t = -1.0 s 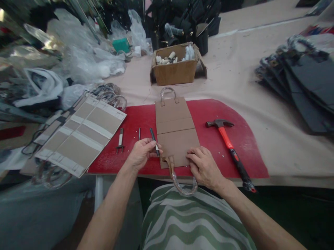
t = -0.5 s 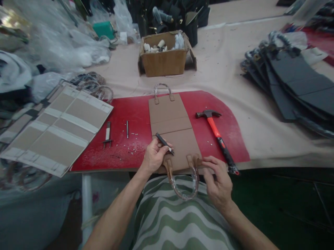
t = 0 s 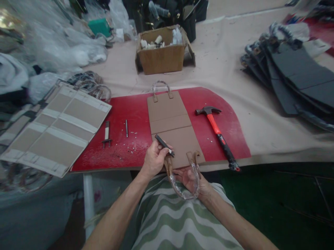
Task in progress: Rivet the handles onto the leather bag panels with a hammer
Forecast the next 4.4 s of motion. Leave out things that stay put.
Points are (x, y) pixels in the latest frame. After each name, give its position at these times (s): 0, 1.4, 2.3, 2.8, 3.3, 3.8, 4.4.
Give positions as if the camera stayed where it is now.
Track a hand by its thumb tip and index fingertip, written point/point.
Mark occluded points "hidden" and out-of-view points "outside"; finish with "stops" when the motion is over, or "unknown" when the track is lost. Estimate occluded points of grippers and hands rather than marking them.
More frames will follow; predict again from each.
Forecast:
tan leather bag panel with handles: (171, 128) (170, 124) (167, 122) stops
claw hammer with orange and black handle: (217, 131) (217, 131) (217, 131) (217, 131) (218, 131) (218, 133) (277, 125)
left hand: (168, 147)/(166, 144) (165, 145)/(160, 141) (166, 144)/(167, 141) (167, 146)/(169, 143) stops
right hand: (187, 172)/(184, 170) (174, 158)/(170, 154) (168, 153)/(166, 158) (178, 169)/(178, 170) (220, 145)/(222, 141) (214, 135)/(217, 139) (234, 157)/(236, 165)

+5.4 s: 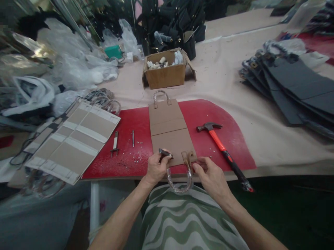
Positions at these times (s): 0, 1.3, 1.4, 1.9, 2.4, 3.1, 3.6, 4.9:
tan leather bag panel with handles: (169, 131) (170, 141) (170, 141) (170, 142) (169, 139) (167, 138) (164, 141) (163, 139)
flat black punch with white tape: (165, 153) (168, 167) (169, 169) (159, 160) (161, 156) (161, 157) (159, 159) (157, 159)
left hand: (169, 156)/(170, 155) (170, 170)/(172, 169) (170, 171)/(173, 170) (164, 163)/(164, 161) (165, 157)/(164, 155) (167, 160)/(165, 157) (164, 162)/(164, 158) (163, 161)/(162, 159)
right hand: (194, 163)/(195, 162) (182, 165)/(173, 175) (180, 167)/(174, 175) (177, 178)/(178, 182) (177, 176)/(177, 179) (176, 175)/(175, 175) (172, 173)/(171, 173) (172, 176)/(173, 177)

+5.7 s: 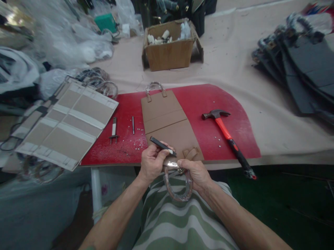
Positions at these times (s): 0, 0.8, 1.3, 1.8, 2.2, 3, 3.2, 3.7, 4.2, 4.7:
flat black punch with white tape: (162, 146) (164, 149) (169, 143) (171, 146) (170, 145) (172, 144) (172, 143) (181, 141) (185, 144) (192, 134)
left hand: (168, 149)/(168, 146) (169, 152)/(171, 150) (171, 148)/(173, 146) (174, 150)/(176, 148) (173, 150)/(175, 148) (173, 150)/(176, 148) (171, 150)/(176, 149) (164, 160)/(170, 159) (158, 167)/(167, 165) (165, 143)/(170, 141)
right hand: (178, 163)/(178, 164) (176, 160)/(179, 162) (176, 159)/(177, 159) (197, 154)/(194, 154) (193, 157)/(188, 160) (182, 151)/(177, 139) (169, 148)/(171, 150) (175, 146)/(176, 149) (178, 149)/(178, 149) (187, 132)/(186, 135)

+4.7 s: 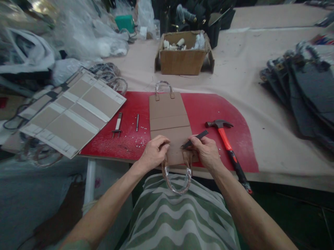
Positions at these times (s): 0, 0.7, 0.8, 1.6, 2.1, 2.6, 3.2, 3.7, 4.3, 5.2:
claw hammer with orange and black handle: (228, 146) (228, 146) (228, 146) (229, 146) (231, 146) (227, 151) (253, 142) (250, 165) (229, 169) (192, 141)
flat black punch with white tape: (195, 140) (163, 135) (162, 137) (170, 148) (171, 149) (172, 151) (174, 152) (176, 151) (176, 153) (150, 131)
left hand: (168, 144)/(172, 143) (172, 142)/(167, 138) (171, 143)/(166, 139) (176, 152)/(175, 149) (178, 154)/(177, 150) (178, 155)/(178, 152) (178, 156)/(179, 154) (178, 156)/(179, 154) (177, 156)/(179, 155) (156, 131)/(154, 132)
right hand: (191, 137)/(189, 140) (204, 139)/(207, 132) (217, 143)/(220, 137) (236, 155)/(239, 151) (236, 156)/(238, 152) (224, 165)/(229, 166) (243, 150)/(236, 158) (240, 171)/(242, 180) (225, 171)/(233, 181) (187, 146)/(191, 145)

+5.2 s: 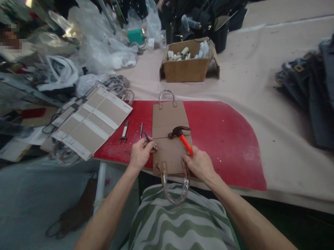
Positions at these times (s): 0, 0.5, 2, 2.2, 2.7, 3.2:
claw hammer with orange and black handle: (190, 151) (191, 151) (191, 152) (191, 152) (192, 152) (212, 179)
flat black punch with white tape: (149, 140) (132, 128) (130, 132) stops
thin round metal punch: (141, 130) (141, 130) (168, 157) (167, 157) (169, 160) (172, 162)
left hand: (154, 141)/(153, 141) (131, 133)/(130, 132) (170, 160)/(171, 158) (171, 159)/(171, 158) (171, 162)/(174, 161) (172, 165)/(175, 164)
right hand: (186, 156)/(190, 155) (186, 152)/(190, 154) (185, 152)/(190, 153) (185, 152)/(190, 152) (186, 152)/(189, 155) (207, 182)/(210, 188)

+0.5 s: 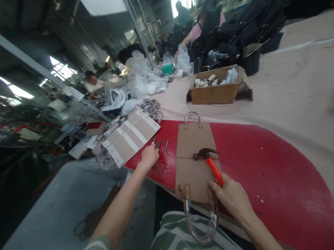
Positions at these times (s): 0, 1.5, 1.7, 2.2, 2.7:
claw hammer with orange and black handle: (220, 180) (219, 182) (219, 181) (221, 182) (248, 222)
thin round metal punch: (166, 147) (192, 182) (192, 182) (193, 185) (197, 189)
left hand: (158, 150)/(156, 149) (195, 185)/(195, 184) (195, 185)/(196, 184) (196, 189)/(199, 189) (197, 192)/(200, 192)
right hand: (213, 180)/(218, 184) (212, 180)/(218, 182) (212, 180)/(218, 182) (213, 180)/(217, 184) (241, 224)/(247, 235)

